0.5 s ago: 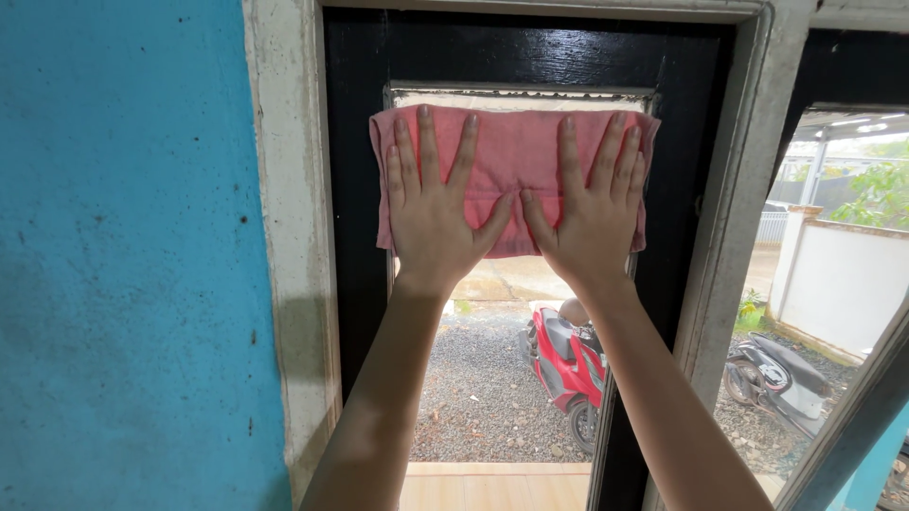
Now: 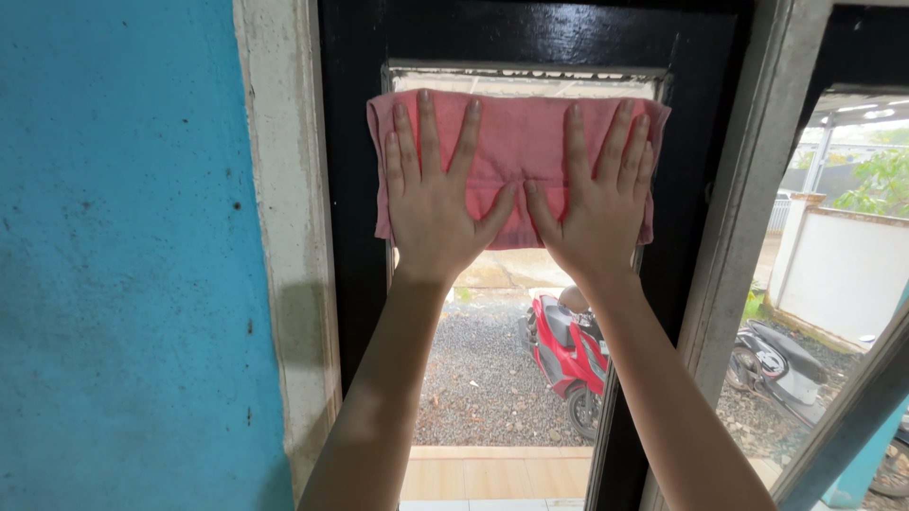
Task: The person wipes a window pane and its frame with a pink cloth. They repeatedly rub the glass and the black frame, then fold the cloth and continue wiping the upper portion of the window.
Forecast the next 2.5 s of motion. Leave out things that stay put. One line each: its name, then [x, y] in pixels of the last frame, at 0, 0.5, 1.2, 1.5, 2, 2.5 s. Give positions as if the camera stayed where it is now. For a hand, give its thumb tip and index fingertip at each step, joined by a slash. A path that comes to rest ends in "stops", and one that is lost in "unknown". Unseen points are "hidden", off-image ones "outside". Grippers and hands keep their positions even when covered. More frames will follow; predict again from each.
pink cloth: [517, 170] [516, 177] [511, 204] [509, 211] [519, 228] [517, 270]
left hand: [517, 179]/[474, 103] [517, 188]/[475, 114] [507, 217]/[462, 147] [506, 225]/[461, 155] [512, 243]/[466, 178] [514, 288]/[468, 221]
right hand: [527, 179]/[576, 110] [527, 186]/[577, 120] [521, 212]/[565, 146] [519, 220]/[564, 156] [520, 237]/[569, 173] [522, 277]/[571, 217]

